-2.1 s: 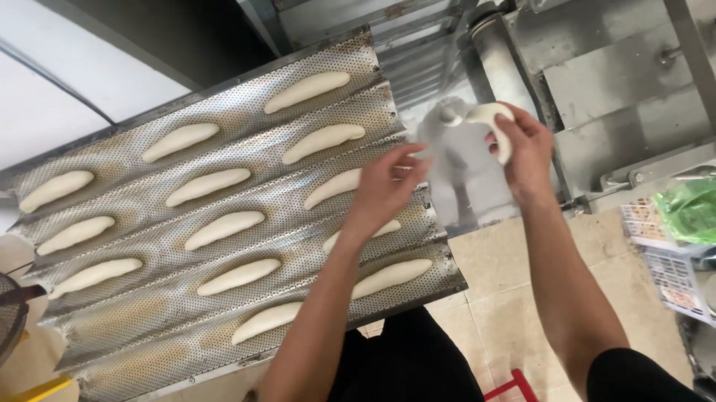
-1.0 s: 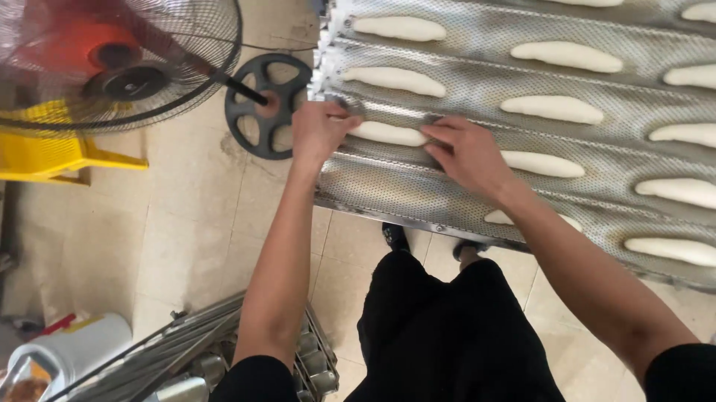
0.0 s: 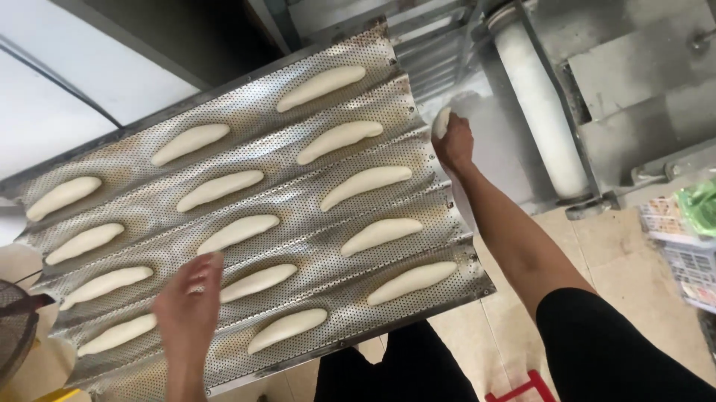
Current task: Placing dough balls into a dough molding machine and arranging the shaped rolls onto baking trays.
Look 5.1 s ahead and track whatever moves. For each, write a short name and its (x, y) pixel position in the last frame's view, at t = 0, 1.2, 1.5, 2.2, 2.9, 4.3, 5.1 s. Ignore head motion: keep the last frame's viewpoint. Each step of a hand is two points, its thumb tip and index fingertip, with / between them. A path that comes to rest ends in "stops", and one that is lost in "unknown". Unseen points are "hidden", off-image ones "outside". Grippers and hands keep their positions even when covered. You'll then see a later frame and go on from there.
shaped dough roll: (441, 123) (100, 377) (88, 376) outside hidden hidden hidden
perforated metal baguette tray: hidden hidden hidden outside outside (231, 373) (184, 374)
left hand: (216, 260)/(206, 255) (113, 343)/(132, 331) (111, 343)/(104, 341) outside outside outside (392, 367)/(373, 352)
right hand: (435, 130)/(453, 107) (147, 360)/(145, 337) (151, 352)/(138, 337) outside outside (441, 186)/(455, 187) (632, 266)/(612, 227)

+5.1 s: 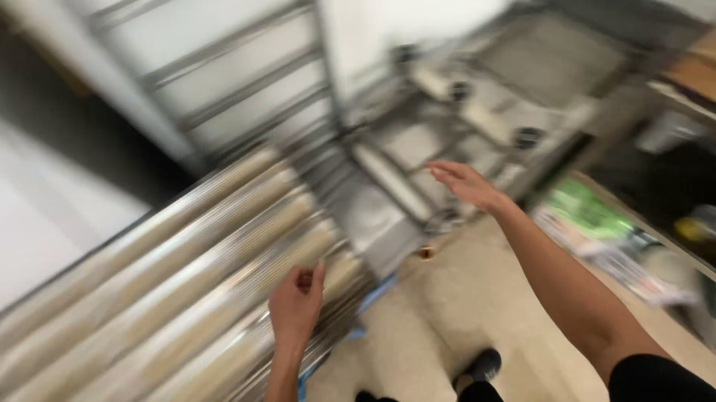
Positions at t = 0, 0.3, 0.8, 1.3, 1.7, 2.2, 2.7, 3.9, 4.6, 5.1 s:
round dough ball: hidden hidden outside outside (681, 53) (674, 42) (667, 30) outside hidden hidden
round dough ball: hidden hidden outside outside outside outside (689, 6) hidden hidden hidden
left hand: (322, 268)/(315, 280) (536, 180)/(518, 184) outside outside (678, 41)/(670, 49) outside/(693, 66) (683, 13)/(666, 17) (659, 8)/(668, 15) outside outside
right hand: (437, 172)/(430, 165) (658, 157)/(647, 149) outside outside outside outside outside outside outside outside

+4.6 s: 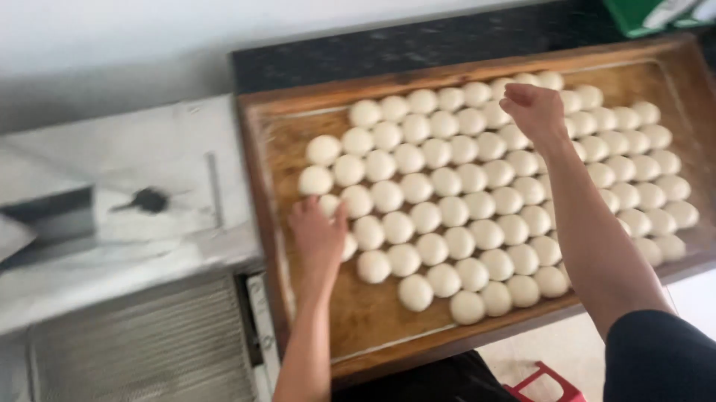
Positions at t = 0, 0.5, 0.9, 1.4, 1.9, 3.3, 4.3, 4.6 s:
round dough ball: (328, 207) (293, 219) (313, 222) (196, 313) (198, 243) hidden hidden hidden
round dough ball: (347, 246) (347, 246) (311, 206) (97, 332) (19, 252) hidden hidden hidden
round dough ball: (548, 82) (507, 29) (419, 60) (74, 233) hidden hidden hidden hidden
left hand: (344, 205)/(315, 198) (278, 193)/(286, 197) (331, 206)/(309, 202) (137, 306)/(140, 283) (115, 262)/(143, 222) outside outside outside
right hand: (503, 102)/(509, 87) (503, 43)/(516, 25) (433, 56)/(423, 44) (98, 222)/(87, 206) (96, 216)/(79, 187) outside outside outside

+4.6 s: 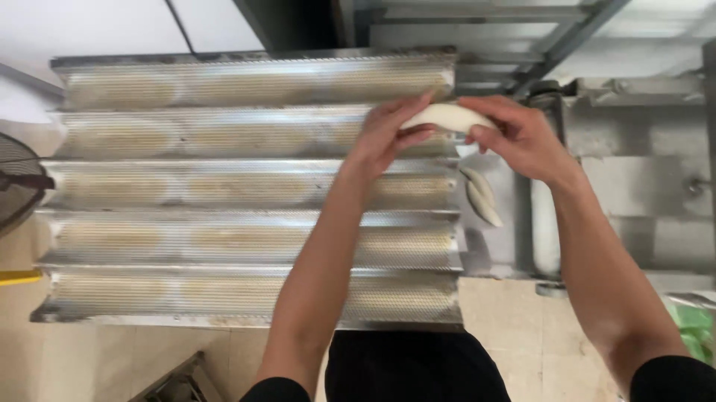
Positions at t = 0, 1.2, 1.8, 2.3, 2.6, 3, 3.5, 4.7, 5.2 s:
shaped dough roll: (450, 116) (360, 60) stops
shaped dough roll: hidden (507, 165) (377, 127) (363, 111) stops
shaped dough roll: hidden hidden hidden (494, 176) (512, 150) (408, 157) (364, 155) stops
shaped dough roll: hidden hidden hidden hidden (489, 171) (489, 171) (489, 171) (371, 198) (372, 197)
left hand: (415, 88)/(430, 96) (422, 129)/(426, 124) (344, 109)/(339, 114) (355, 100)/(346, 103) (419, 124)/(418, 119) (386, 142)/(387, 149) (339, 161)/(318, 157) (350, 196)/(330, 193) (398, 177)/(391, 174)
right hand: (478, 127)/(468, 97) (510, 161)/(519, 147) (380, 134)/(374, 113) (494, 189)/(503, 181) (507, 155)/(511, 144) (428, 173)/(424, 144) (501, 165)/(502, 167) (450, 169)/(448, 162) (475, 170)/(491, 160)

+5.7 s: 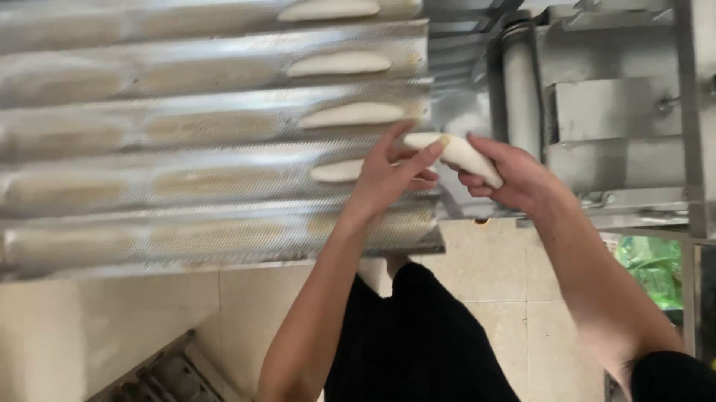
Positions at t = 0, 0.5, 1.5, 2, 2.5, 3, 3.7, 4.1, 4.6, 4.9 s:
shaped dough roll: (459, 153) (334, 205) (348, 247) (348, 247) (348, 247) hidden hidden hidden hidden hidden
shaped dough roll: (444, 153) (444, 153) (422, 84) (138, 50) (144, 37) hidden hidden hidden hidden hidden
left hand: (433, 149)/(419, 128) (301, 210)/(291, 205) (391, 75)/(384, 49) (113, 35)/(127, 39) (127, 30)/(100, 21) (652, 229)/(647, 212) outside outside outside outside
right hand: (477, 131)/(449, 150) (352, 221)/(342, 202) (447, 81)/(433, 75) (166, 53)/(170, 38) (264, 17)/outside (713, 257)/(708, 241) outside outside outside outside

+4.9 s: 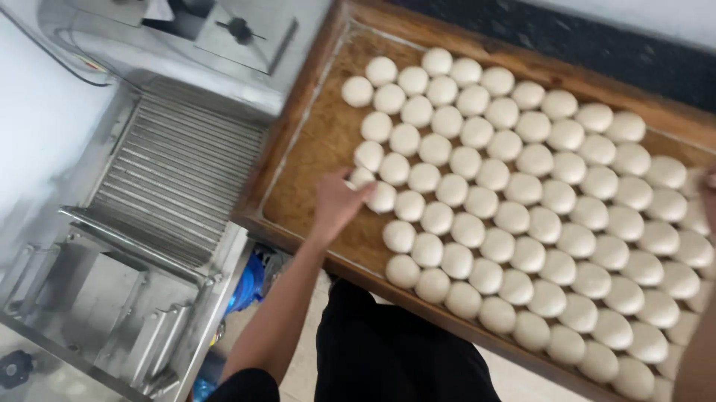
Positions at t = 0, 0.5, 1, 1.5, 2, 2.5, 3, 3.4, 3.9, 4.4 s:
round dough ball: (298, 190) (230, 182) (233, 138) (229, 118) (219, 80) hidden hidden hidden hidden hidden
round dough ball: (361, 179) (237, 152) (224, 100) (220, 80) hidden hidden hidden hidden hidden hidden
round dough ball: (462, 121) (262, 71) (205, 81) hidden hidden hidden hidden hidden hidden hidden
round dough ball: (357, 90) (357, 90) (357, 90) (357, 90) (357, 90) (386, 154) (383, 127) (396, 133) (257, 194) (283, 156)
round dough ball: (380, 71) (380, 71) (380, 71) (380, 71) (380, 71) (380, 71) (380, 71) (403, 124) (242, 163) (250, 90)
round dough ball: (629, 126) (629, 126) (629, 126) (629, 126) (629, 126) (629, 126) (677, 146) (505, 124) (237, 91) hidden
left hand: (377, 186)/(363, 178) (238, 155)/(240, 143) (206, 102)/(238, 99) (200, 116)/(237, 95) (252, 140)/(275, 128) (392, 165)/(386, 149) (387, 91)/(382, 96) (415, 139)/(406, 120) (245, 160)/(261, 154) (246, 127)/(279, 117)
right hand: (677, 170)/(668, 165) (264, 80)/(268, 49) (217, 106)/(225, 87) (214, 107)/(218, 87) (269, 59)/(270, 30) (616, 193)/(640, 183) (647, 155)/(682, 138) (530, 135)/(541, 106) (260, 97)/(253, 78) (258, 96)/(259, 76)

